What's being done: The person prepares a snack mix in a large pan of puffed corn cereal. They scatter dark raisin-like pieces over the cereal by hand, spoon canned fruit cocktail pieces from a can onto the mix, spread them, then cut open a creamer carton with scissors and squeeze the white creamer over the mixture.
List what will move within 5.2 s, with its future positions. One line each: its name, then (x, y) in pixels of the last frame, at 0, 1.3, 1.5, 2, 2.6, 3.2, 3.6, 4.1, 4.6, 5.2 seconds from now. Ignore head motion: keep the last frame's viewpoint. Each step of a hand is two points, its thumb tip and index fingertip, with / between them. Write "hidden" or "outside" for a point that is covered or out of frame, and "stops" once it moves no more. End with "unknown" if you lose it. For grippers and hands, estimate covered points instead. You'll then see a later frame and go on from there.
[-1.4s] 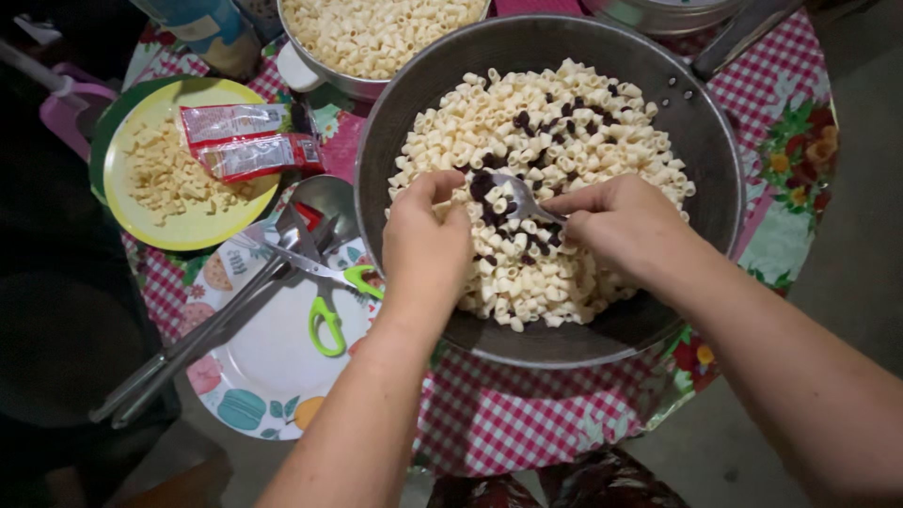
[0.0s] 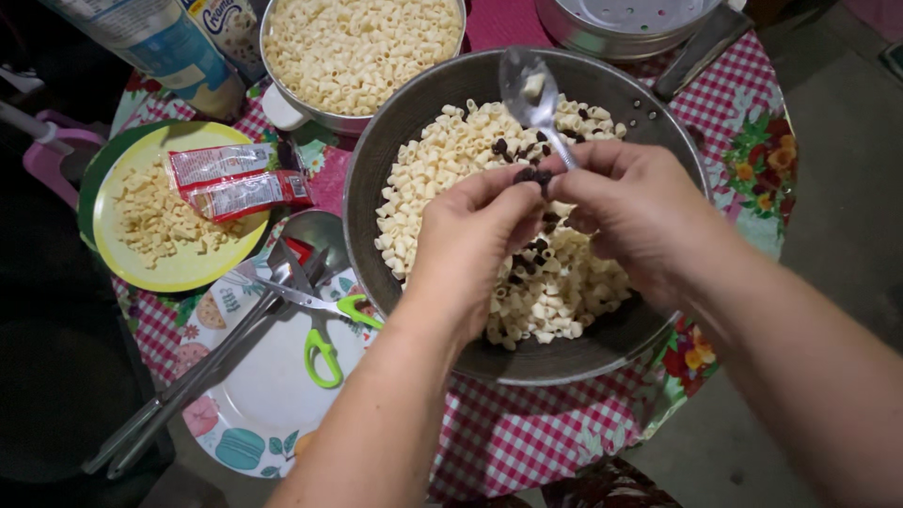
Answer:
metal spoon: (556, 141) (563, 117) (558, 116) (550, 127) (551, 121) (535, 128) (552, 130) (536, 201) (594, 123) (533, 230)
clump of dark raisins: (533, 179) (535, 157) (532, 150) (534, 178) hidden hidden hidden hidden hidden hidden
left hand: (531, 190)/(540, 177) (530, 169)/(529, 155) (540, 161)/(529, 154) (522, 185)/(519, 150) (543, 173)/(540, 154) (527, 162)/(522, 156) (493, 198)/(479, 151) (458, 228)/(440, 200) (456, 219)/(452, 183) (455, 216)/(450, 177)
right hand: (555, 186)/(544, 176) (551, 151)/(550, 157) (551, 155)/(551, 160) (560, 160)/(549, 158) (549, 148)/(548, 138) (539, 151)/(537, 167) (584, 159)/(563, 140) (575, 219)/(538, 202) (626, 149)/(592, 127) (559, 260)/(527, 235)

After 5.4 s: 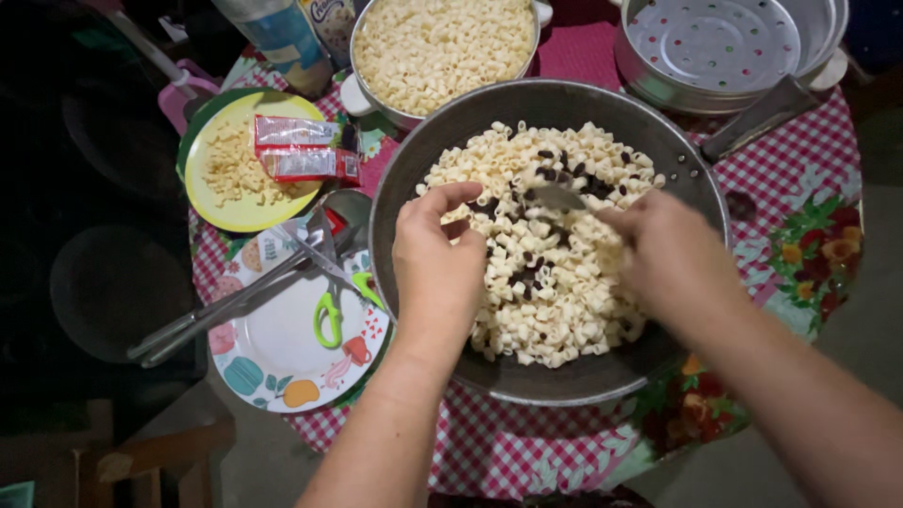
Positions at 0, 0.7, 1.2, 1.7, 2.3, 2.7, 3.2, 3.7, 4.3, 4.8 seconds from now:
metal spoon: (595, 210) (576, 254) (572, 291) (566, 295) (556, 303) stops
left hand: (468, 233)/(473, 191) (444, 229)/(448, 193) (468, 244)/(472, 208) (434, 172)/(471, 175) (294, 119)/(368, 127) (252, 94)/(330, 103) (227, 36)/(297, 59) outside/(279, 31) outside outside
right hand: (612, 263)/(606, 231) (600, 287)/(586, 261) (569, 339)/(583, 283) (619, 174)/(562, 183) (551, 209)/(465, 145) (526, 197)/(441, 132) (438, 203)/(375, 119) (387, 219)/(338, 109) (328, 181)/(304, 61) (366, 28)/outside

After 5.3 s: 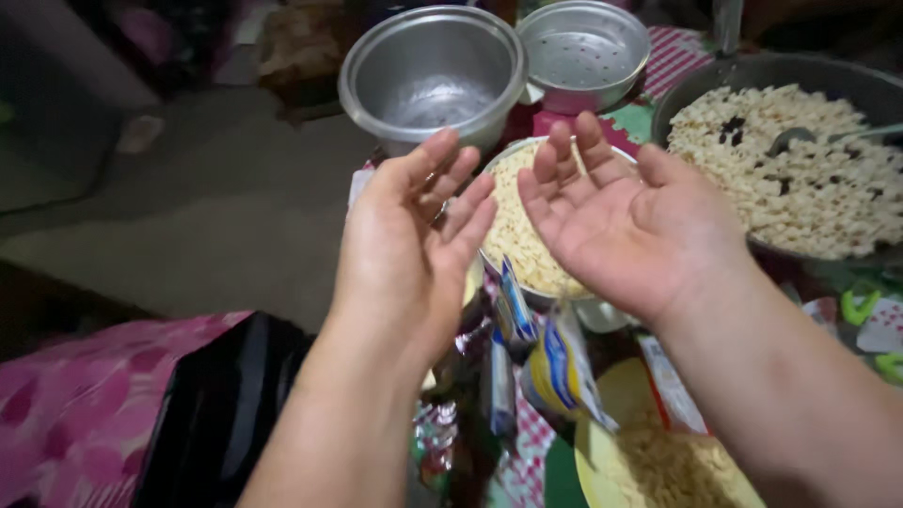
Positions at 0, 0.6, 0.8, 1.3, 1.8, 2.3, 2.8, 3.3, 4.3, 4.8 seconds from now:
blue fruit cocktail can: (416, 215) (416, 215) (416, 215) (420, 223) (413, 212) (424, 228) (438, 225) (441, 231) (445, 232) (431, 204)
left hand: (420, 151)/(451, 135) (366, 193)/(381, 191) (381, 211)/(388, 197) (383, 211)/(378, 207) (340, 228)/(369, 229) (403, 213)/(400, 196) (448, 193)/(400, 187) (402, 203)/(388, 191) (334, 236)/(390, 232) (314, 213)/(371, 207)
right hand: (639, 145)/(583, 125) (521, 152)/(497, 150) (496, 154)/(470, 164) (458, 171)/(449, 177) (410, 206)/(397, 194) (449, 202)/(426, 170) (485, 192)/(475, 142) (487, 236)/(486, 212) (496, 229)/(507, 223) (474, 196)/(495, 192)

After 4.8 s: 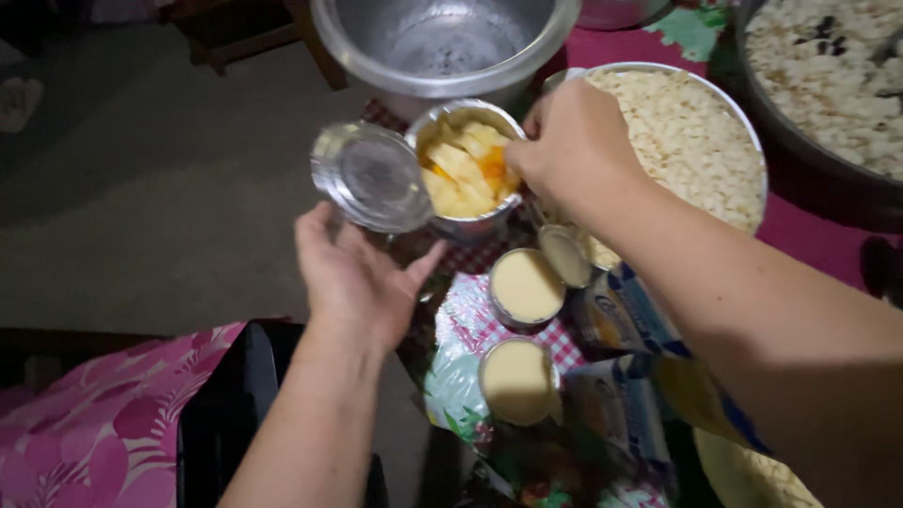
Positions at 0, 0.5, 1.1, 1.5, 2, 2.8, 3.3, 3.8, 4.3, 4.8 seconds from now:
metal spoon: outside outside outside outside outside outside outside outside (846, 55) (773, 72)
blue fruit cocktail can: (468, 172) (565, 102) (846, 116) (751, 137) (868, 116) outside outside outside outside (829, 182)
left hand: (323, 204)/(386, 183) (423, 83)/(454, 76) (680, 106)/(677, 71) (545, 113)/(516, 112) (763, 57)/(727, 52) (818, 185)/(823, 166) (830, 228)/(804, 207) outside/(901, 177) outside/(890, 137) (899, 253)/(816, 191)
right hand: (513, 153)/(536, 144) (667, 64)/(661, 77) outside (851, 113)/(824, 129) outside outside outside outside outside (771, 78)/(743, 72)

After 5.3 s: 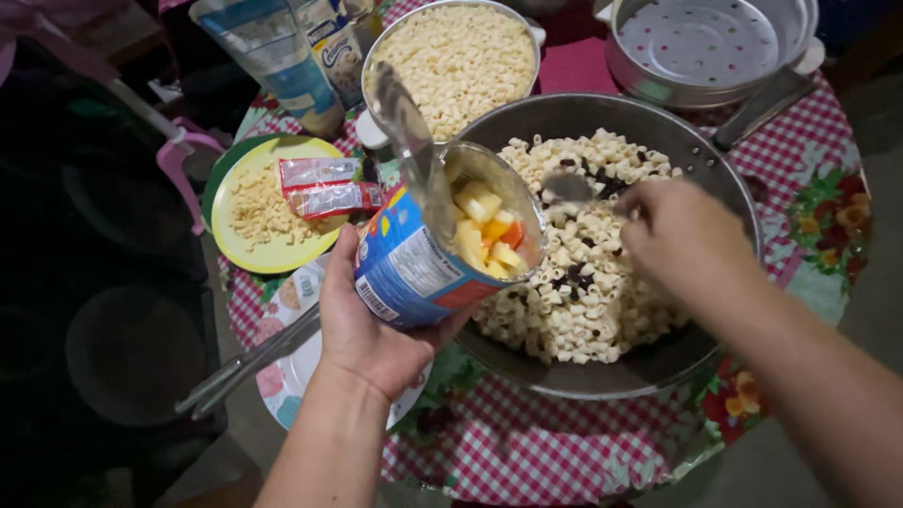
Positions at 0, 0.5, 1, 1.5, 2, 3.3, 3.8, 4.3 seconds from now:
metal spoon: (610, 206) (547, 194) (580, 205) (584, 190) (587, 189) (601, 175) (537, 203) (547, 217)
blue fruit cocktail can: (443, 240) (432, 232) (443, 245) (459, 247) (454, 240) (457, 233) stops
left hand: (344, 231)/(422, 223) (341, 201)/(426, 208) (364, 220)/(428, 219) (369, 223)/(435, 221) (370, 215)/(434, 217) (373, 208)/(428, 217) (375, 207)/(444, 219) (384, 199)/(437, 209)
right hand: (629, 228)/(622, 208) (600, 206)/(584, 201) (621, 207)/(607, 202) (616, 184)/(600, 178) (614, 186)/(599, 183) (641, 179)/(624, 172) (576, 208)/(551, 199) (558, 227)/(547, 215)

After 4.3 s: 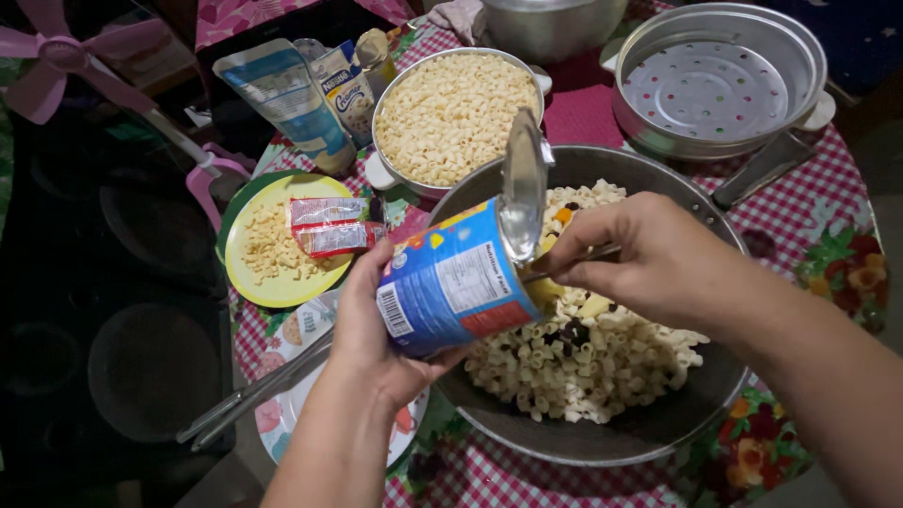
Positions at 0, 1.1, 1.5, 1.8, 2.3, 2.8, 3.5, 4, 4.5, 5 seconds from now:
metal spoon: (543, 268) (543, 245) (587, 236) (562, 269) (552, 270) (595, 252) (574, 264) (597, 233) (581, 249) (595, 248)
right hand: (553, 280)/(542, 266) (558, 251)/(554, 242) (611, 247)/(608, 246) (577, 272)/(575, 258) (567, 270)/(563, 261) (596, 258)/(594, 249) (596, 271)/(592, 266) (624, 238)/(628, 229) (608, 258)/(608, 250) (615, 259)/(614, 253)

